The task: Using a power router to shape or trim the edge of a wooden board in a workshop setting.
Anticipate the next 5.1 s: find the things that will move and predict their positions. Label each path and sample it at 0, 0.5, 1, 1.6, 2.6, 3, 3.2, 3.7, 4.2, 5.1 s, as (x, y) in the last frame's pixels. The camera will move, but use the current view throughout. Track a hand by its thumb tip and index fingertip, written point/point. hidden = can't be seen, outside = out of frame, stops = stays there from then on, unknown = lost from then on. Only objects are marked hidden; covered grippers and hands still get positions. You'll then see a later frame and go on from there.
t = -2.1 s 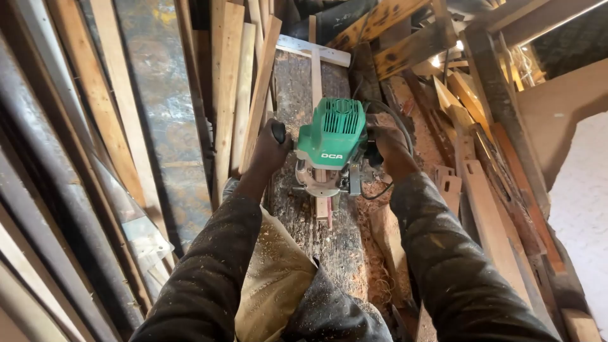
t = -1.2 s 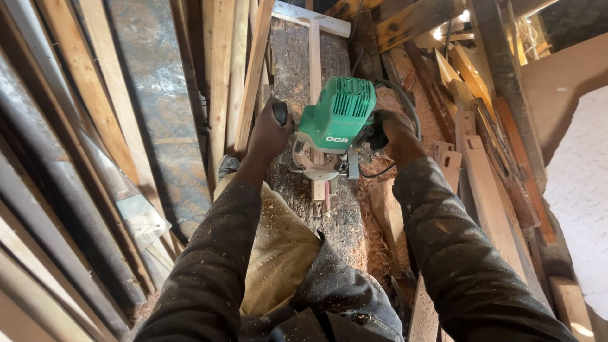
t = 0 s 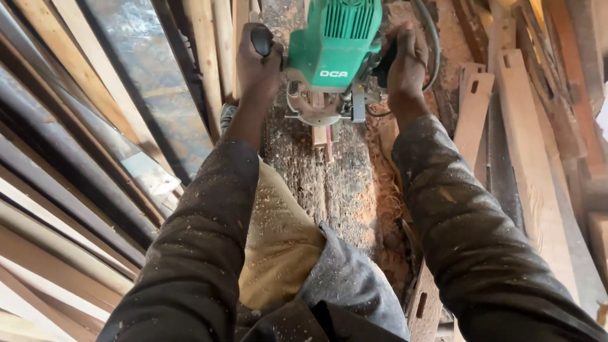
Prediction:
left hand: (278, 48)/(270, 32) (268, 25)/(274, 49) (265, 37)/(278, 42) (272, 40)/(279, 40) (269, 45)/(275, 52) (266, 46)/(272, 56) (267, 47)/(273, 55) (265, 44)/(271, 50) (259, 32)/(266, 44) (255, 29)/(265, 36)
right hand: (409, 25)/(389, 42) (397, 38)/(396, 56) (395, 48)/(387, 65) (394, 50)/(393, 52) (394, 50)/(397, 47) (399, 46)/(401, 52) (394, 49)/(395, 51) (390, 43)/(389, 44) (387, 30)/(386, 41) (385, 24)/(376, 36)

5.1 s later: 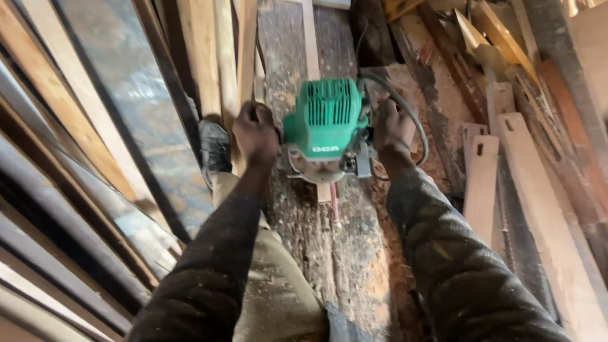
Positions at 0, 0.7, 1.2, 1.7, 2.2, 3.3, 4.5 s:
left hand: (259, 106)/(269, 111) (262, 104)/(269, 112) (263, 107)/(270, 115) (265, 105)/(272, 114) (265, 104)/(272, 112) (264, 98)/(272, 107) (264, 95)/(272, 105)
right hand: (386, 97)/(378, 106) (390, 96)/(382, 93) (388, 100)/(380, 96) (388, 97)/(384, 95) (388, 95)/(381, 97) (387, 94)/(381, 89) (388, 90)/(382, 87)

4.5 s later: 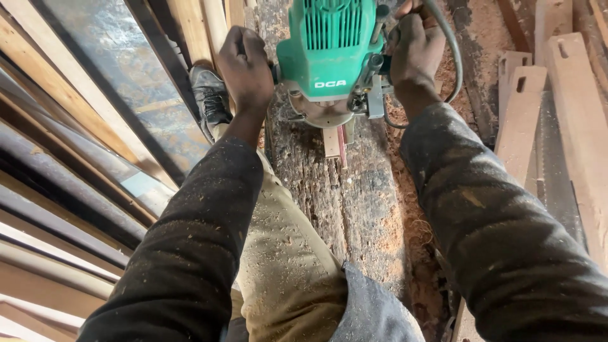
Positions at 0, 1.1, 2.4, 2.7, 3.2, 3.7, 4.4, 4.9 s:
left hand: (248, 36)/(259, 49) (238, 20)/(250, 38) (241, 20)/(252, 36) (250, 33)/(257, 46) (243, 29)/(254, 43) (239, 19)/(249, 36) (245, 22)/(254, 41) (233, 13)/(246, 32)
right hand: (408, 19)/(400, 15) (414, 2)/(413, 14) outside (404, 15)/(396, 12) (405, 9)/(395, 9) (407, 4)/(400, 11) (410, 9)/(402, 14) (400, 5)/(399, 6)

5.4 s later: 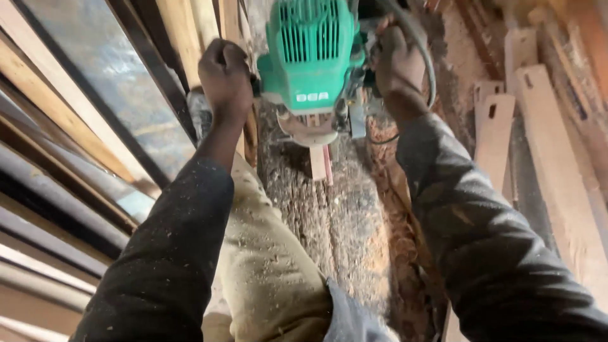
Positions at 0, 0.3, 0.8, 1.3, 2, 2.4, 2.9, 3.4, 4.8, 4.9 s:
left hand: (231, 54)/(242, 65) (245, 59)/(254, 73) (236, 48)/(243, 48) (235, 48)/(238, 30) (236, 51)/(242, 47) (237, 50)/(242, 46) (238, 48)/(244, 47) (235, 52)/(245, 42) (231, 72)/(243, 65) (232, 70)/(245, 64)
right hand: (389, 38)/(384, 41) (378, 46)/(372, 50) (381, 38)/(380, 37) (389, 24)/(378, 41) (387, 32)/(381, 42) (390, 37)/(387, 38) (383, 38)/(374, 39) (386, 36)/(376, 37) (387, 51)/(378, 55) (388, 52)/(378, 58)

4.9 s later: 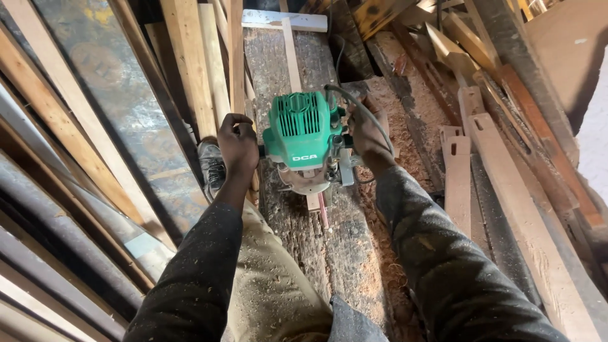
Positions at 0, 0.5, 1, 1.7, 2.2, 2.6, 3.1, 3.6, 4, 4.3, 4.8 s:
left hand: (239, 121)/(250, 116) (243, 136)/(252, 133) (240, 131)/(248, 129) (243, 130)/(250, 130) (247, 126)/(253, 127) (245, 124)/(249, 127) (243, 115)/(247, 120) (248, 129)/(246, 132) (252, 129)/(258, 133) (249, 116)/(253, 118) (247, 116)/(251, 120)
right hand: (357, 105)/(350, 110) (356, 119)/(350, 118) (350, 107)/(349, 113) (358, 106)/(353, 116) (361, 109)/(366, 111) (357, 106)/(354, 121) (365, 107)/(369, 119) (348, 118)/(351, 117) (353, 109)/(350, 119) (358, 107)/(362, 112) (358, 107)/(357, 111)

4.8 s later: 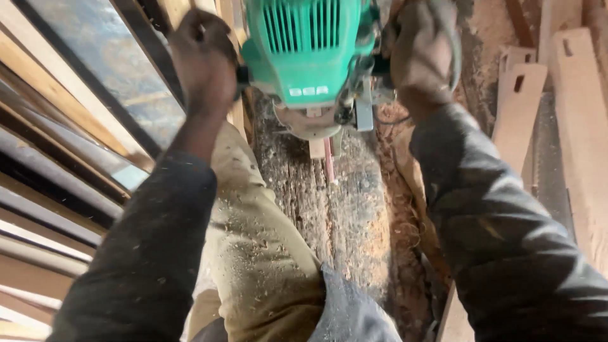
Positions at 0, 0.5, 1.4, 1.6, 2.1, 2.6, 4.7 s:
left hand: (220, 26)/(225, 33) (222, 30)/(228, 34) (234, 46)/(242, 48) (216, 23)/(222, 33) (228, 33)/(234, 44) (236, 40)/(243, 44) unknown
right hand: (399, 16)/(396, 22) (406, 9)/(389, 29) (388, 29)/(384, 28) (409, 3)/(404, 18) (395, 21)/(394, 38) (385, 23)/(377, 29) unknown

